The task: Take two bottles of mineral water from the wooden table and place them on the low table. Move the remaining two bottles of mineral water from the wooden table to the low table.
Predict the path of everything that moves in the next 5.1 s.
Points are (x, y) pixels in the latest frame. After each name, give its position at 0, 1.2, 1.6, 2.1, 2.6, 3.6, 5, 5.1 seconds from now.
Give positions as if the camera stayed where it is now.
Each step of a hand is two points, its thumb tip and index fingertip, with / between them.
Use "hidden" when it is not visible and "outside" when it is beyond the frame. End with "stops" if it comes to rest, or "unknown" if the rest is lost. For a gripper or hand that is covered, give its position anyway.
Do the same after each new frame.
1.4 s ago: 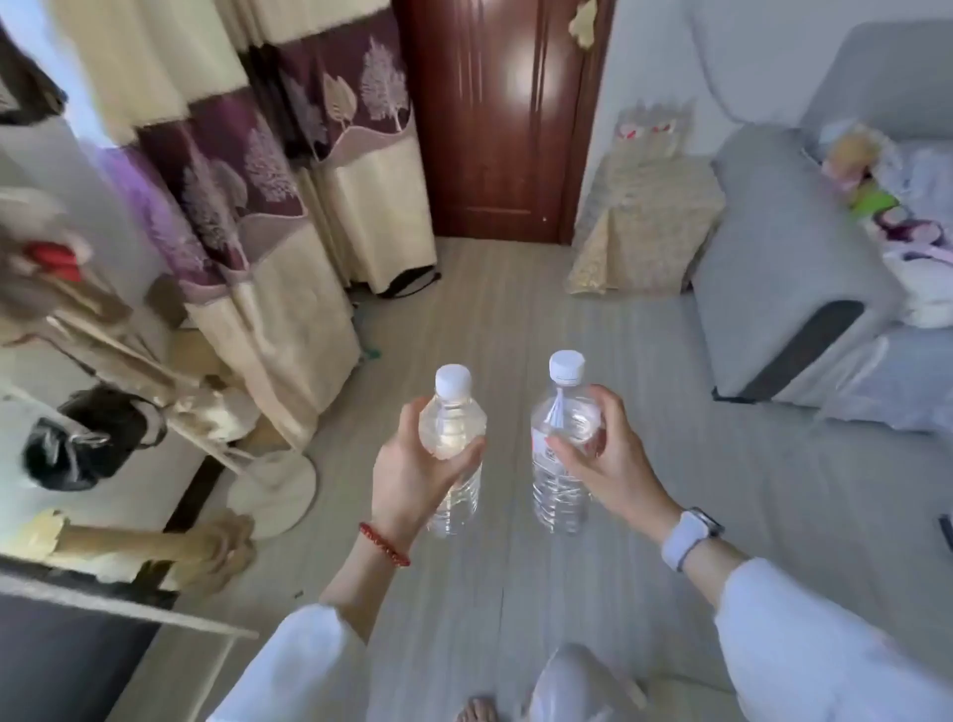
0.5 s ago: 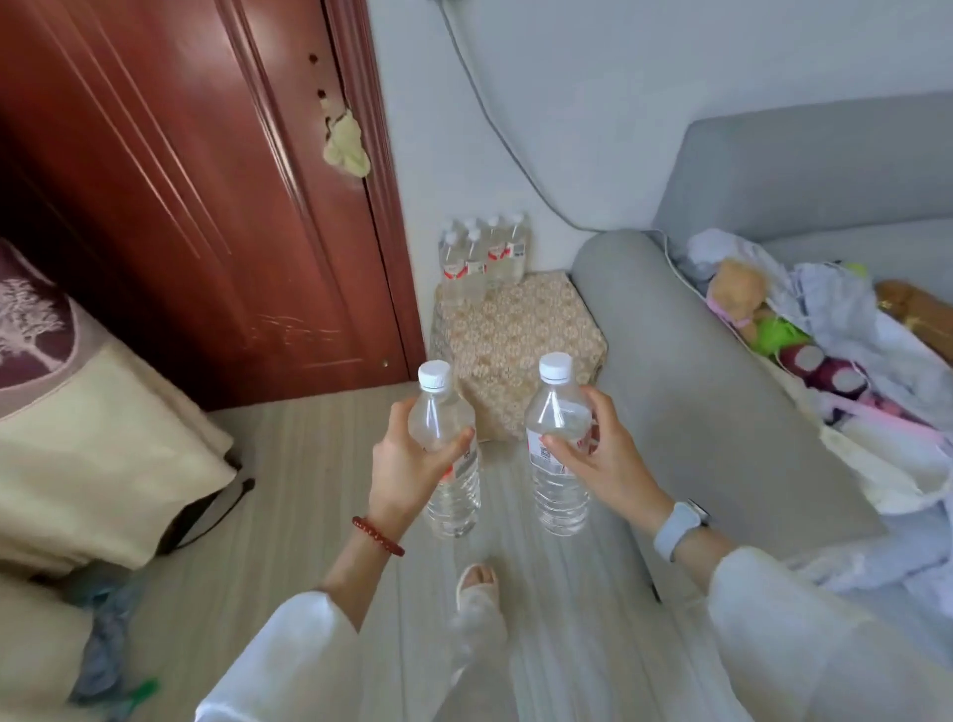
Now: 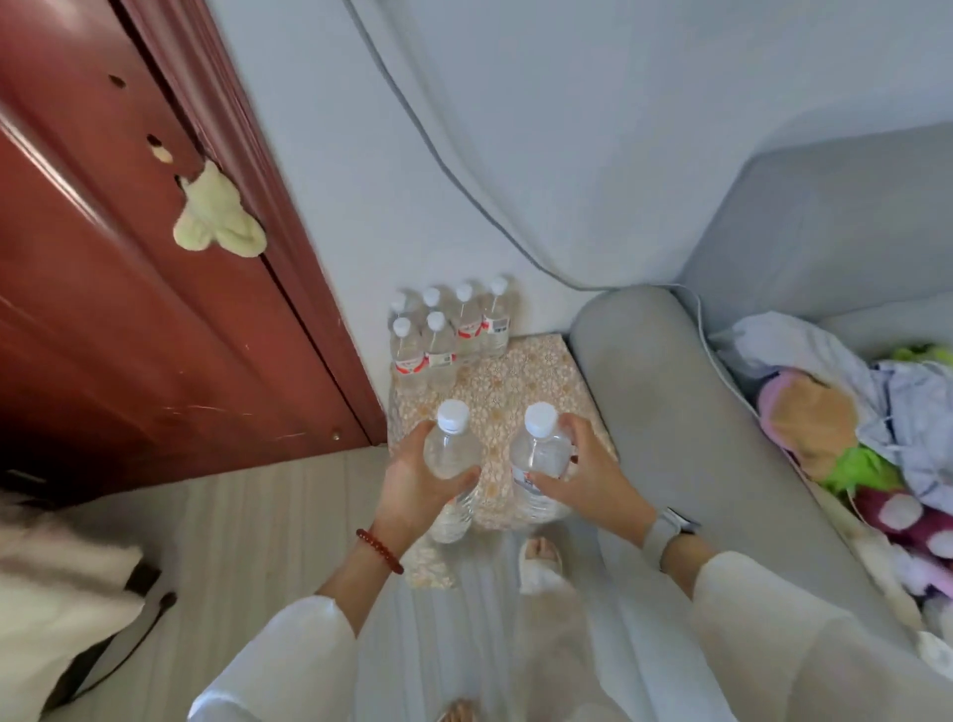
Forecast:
small white-capped water bottle: (451, 466) (473, 371) (476, 360) (476, 350) stops
small white-capped water bottle: (541, 462) (515, 367) (506, 353) (498, 348) stops
left hand: (478, 474)/(441, 427) (476, 375)/(473, 343) (477, 362)/(477, 333) (469, 349)/(475, 319) (450, 352)/(433, 332) unknown
right hand: (523, 479)/(549, 422) (519, 343)/(513, 329) (510, 328)/(505, 316) (501, 333)/(497, 314) (481, 312)/(475, 307) unknown

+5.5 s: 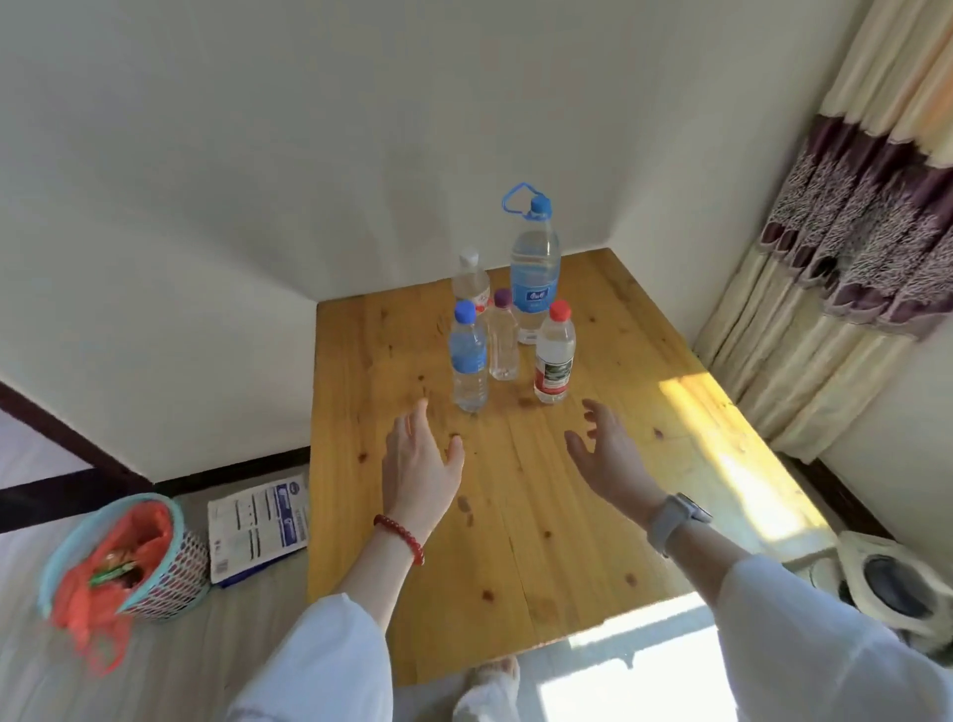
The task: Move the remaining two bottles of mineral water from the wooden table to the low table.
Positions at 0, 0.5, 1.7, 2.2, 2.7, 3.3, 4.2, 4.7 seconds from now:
small blue-capped water bottle: (468, 357) (475, 344) outside hidden hidden hidden hidden hidden
left hand: (457, 438)/(423, 400) (497, 355)/(457, 323) unknown
right hand: (567, 438)/(583, 407) (533, 353)/(574, 335) unknown

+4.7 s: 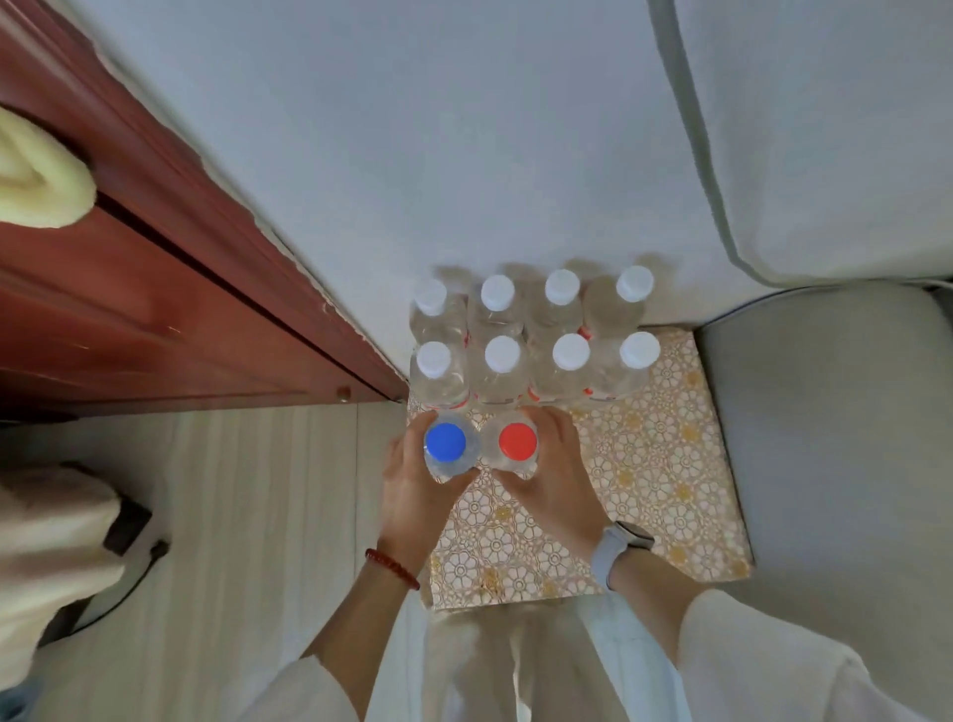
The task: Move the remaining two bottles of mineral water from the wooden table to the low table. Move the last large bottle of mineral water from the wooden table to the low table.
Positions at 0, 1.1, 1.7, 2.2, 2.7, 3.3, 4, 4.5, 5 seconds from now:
left hand: (476, 472)/(436, 421) (469, 464)/(405, 399) outside unknown
right hand: (494, 466)/(515, 407) (497, 487)/(548, 413) outside unknown

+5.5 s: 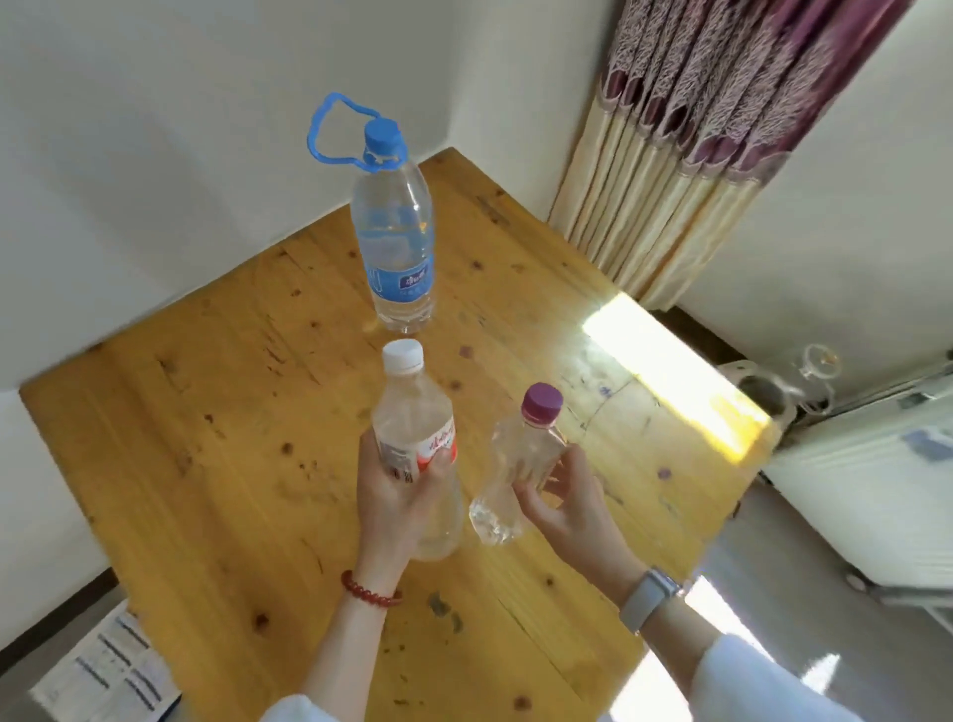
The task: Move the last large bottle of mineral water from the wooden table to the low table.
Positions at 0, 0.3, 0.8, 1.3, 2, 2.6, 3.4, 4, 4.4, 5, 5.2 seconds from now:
white-capped bottle with red and white label: (417, 450) (731, 622) outside hidden hidden hidden hidden hidden hidden hidden hidden
purple-capped clear bottle: (517, 464) (818, 652) outside hidden hidden hidden hidden hidden hidden hidden hidden
left hand: (460, 460)/(419, 417) (776, 630)/(717, 542) outside unknown
right hand: (516, 486)/(534, 463) (847, 653)/(814, 588) unknown

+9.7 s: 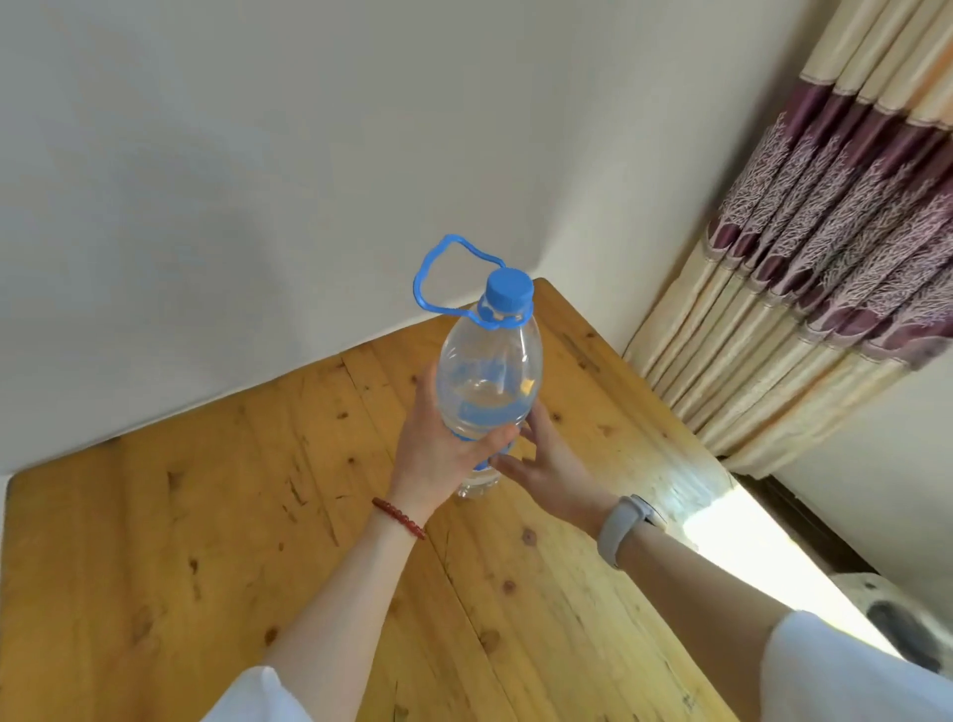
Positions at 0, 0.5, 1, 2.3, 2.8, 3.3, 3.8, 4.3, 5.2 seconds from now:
large water bottle with blue handle: (488, 383) outside hidden hidden hidden hidden hidden hidden hidden
left hand: (523, 426)/(468, 357) (646, 721)/(594, 673) unknown
right hand: (488, 455)/(507, 379) outside/(656, 698) unknown

